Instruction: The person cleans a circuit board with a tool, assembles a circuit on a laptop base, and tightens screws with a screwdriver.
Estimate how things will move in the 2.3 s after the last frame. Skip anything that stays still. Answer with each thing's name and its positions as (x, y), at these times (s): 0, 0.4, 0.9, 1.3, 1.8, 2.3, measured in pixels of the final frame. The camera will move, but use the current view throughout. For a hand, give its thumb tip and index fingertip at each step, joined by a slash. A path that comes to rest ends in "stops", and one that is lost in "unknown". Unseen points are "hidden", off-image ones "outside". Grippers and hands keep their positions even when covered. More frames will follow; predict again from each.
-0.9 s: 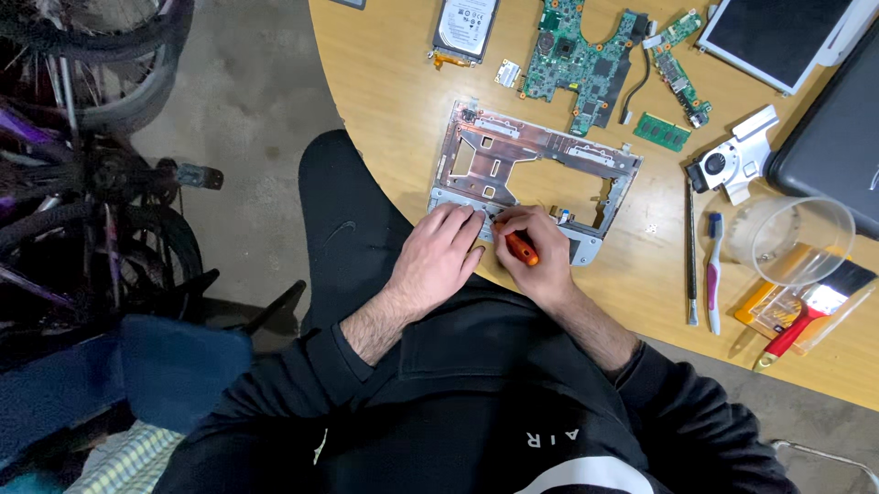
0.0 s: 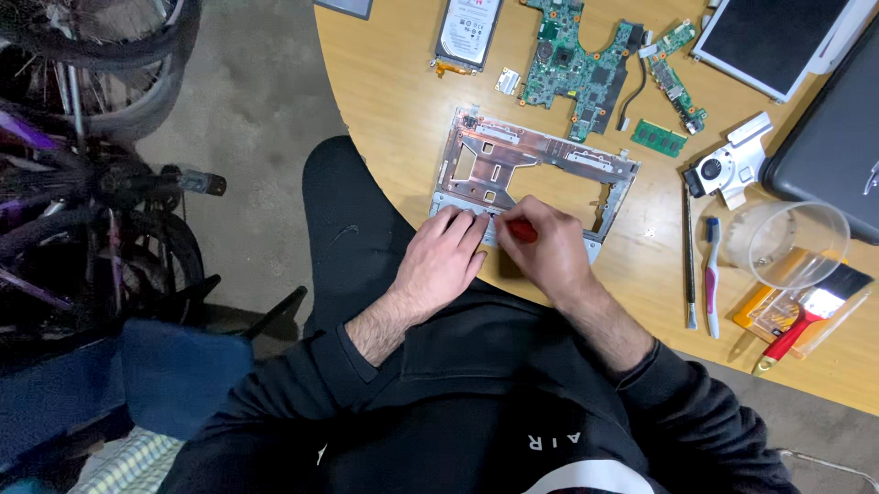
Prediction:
orange-handled screwdriver: (519, 229) (512, 217) (491, 214) stops
right hand: (500, 225)/(507, 217) (497, 221)/(504, 214) (482, 209)/(488, 208) (494, 198)/(483, 182) (504, 211)/(497, 192) (501, 202)/(514, 203)

